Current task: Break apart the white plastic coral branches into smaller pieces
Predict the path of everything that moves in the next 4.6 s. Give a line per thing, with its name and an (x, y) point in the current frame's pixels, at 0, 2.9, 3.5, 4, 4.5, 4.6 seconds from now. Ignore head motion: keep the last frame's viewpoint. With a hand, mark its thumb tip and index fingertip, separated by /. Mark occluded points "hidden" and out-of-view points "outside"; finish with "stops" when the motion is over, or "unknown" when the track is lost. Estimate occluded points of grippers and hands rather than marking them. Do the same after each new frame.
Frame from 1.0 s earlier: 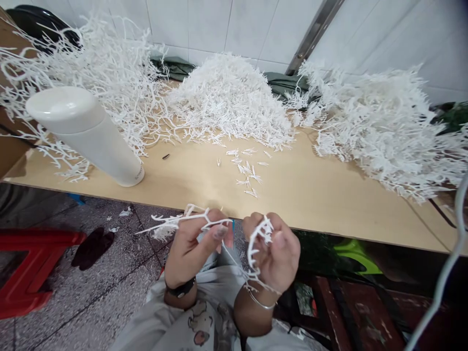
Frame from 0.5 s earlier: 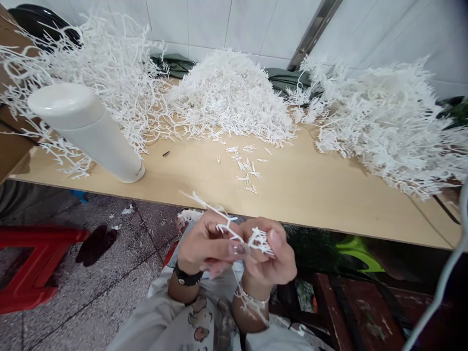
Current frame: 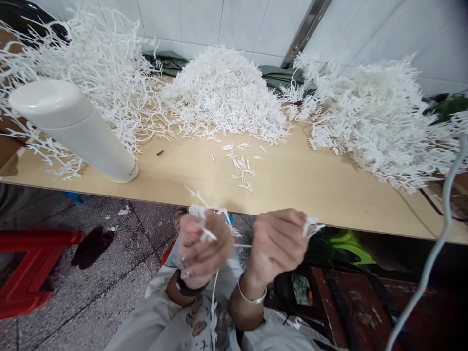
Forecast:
white plastic coral branch with tufts: hidden (226, 229) (229, 198) (207, 217) (188, 197) (188, 202)
left hand: (227, 210)/(211, 251) (144, 274)/(197, 218) (223, 204)/(216, 176) (213, 241)/(215, 230) (201, 210)/(197, 211) (197, 209)/(196, 211)
right hand: (288, 221)/(268, 239) (263, 234)/(250, 255) (278, 211)/(259, 248) (265, 216)/(242, 211) unknown

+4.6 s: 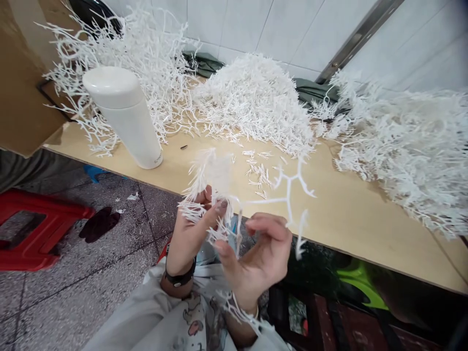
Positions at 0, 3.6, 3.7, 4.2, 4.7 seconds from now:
white plastic coral branch with tufts: (212, 195) hidden hidden (201, 187) (213, 179)
right hand: (218, 244)/(244, 227) (288, 191)/(295, 187) (294, 207)/(285, 209) (221, 206)/(224, 208) (325, 223)/(290, 241)

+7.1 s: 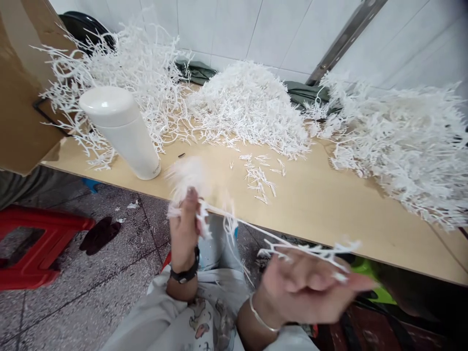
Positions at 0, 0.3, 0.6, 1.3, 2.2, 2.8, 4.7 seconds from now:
white plastic coral branch with tufts: (196, 195) (214, 196) (199, 192) (232, 202) (232, 226) (243, 224) hidden
left hand: (192, 195)/(200, 223) (200, 195)/(203, 225) (183, 185)/(184, 218) (228, 222)/(232, 231) (253, 242)/(244, 218) (244, 221)/(242, 231) unknown

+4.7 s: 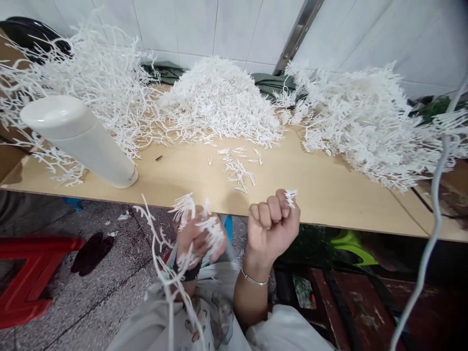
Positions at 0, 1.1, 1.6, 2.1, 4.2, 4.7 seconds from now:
white plastic coral branch with tufts: hidden (208, 215) (202, 216) (201, 237) (186, 246) (182, 245)
right hand: (292, 192)/(283, 214) (237, 175)/(241, 177) (205, 206)/(210, 216) (265, 191)/(259, 213) (238, 221)/(251, 242) (251, 176)/(253, 174)

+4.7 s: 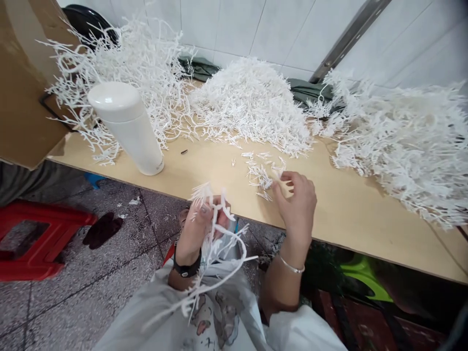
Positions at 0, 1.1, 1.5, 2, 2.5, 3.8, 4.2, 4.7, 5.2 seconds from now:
white plastic coral branch with tufts: (212, 239) (236, 235) (240, 238) (217, 258) (215, 258) (243, 214) (237, 225) (248, 267) (235, 240)
left hand: (202, 202)/(217, 227) (218, 210)/(239, 202) (238, 217)/(230, 223) (246, 243)/(226, 251) (244, 234)/(224, 245) (240, 199)/(228, 221) (244, 216)/(231, 240) (256, 232)/(240, 254) (219, 210)/(206, 243)
right hand: (278, 183)/(280, 181) (238, 217)/(232, 228) (248, 209)/(235, 217) (263, 220)/(261, 245) (276, 221)/(277, 244) (266, 187)/(260, 191) (244, 233)/(256, 251) (283, 228)/(278, 261) (315, 175)/(304, 199)

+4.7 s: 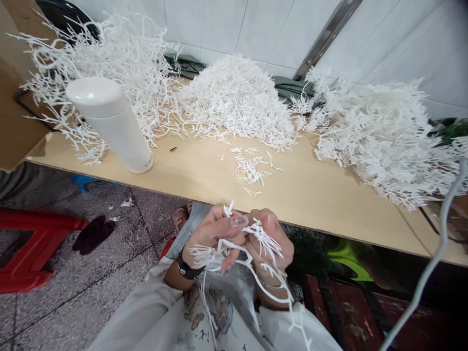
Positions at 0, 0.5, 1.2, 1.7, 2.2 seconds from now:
white plastic coral branch with tufts: (234, 252) (222, 227) (221, 216) (221, 226) (223, 238)
left hand: (240, 218)/(227, 241) (205, 201)/(195, 233) (216, 189)/(209, 219) unknown
right hand: (265, 214)/(263, 246) (293, 164)/(285, 187) (265, 180)/(268, 177) (304, 216)/(291, 246) (262, 181)/(263, 180)

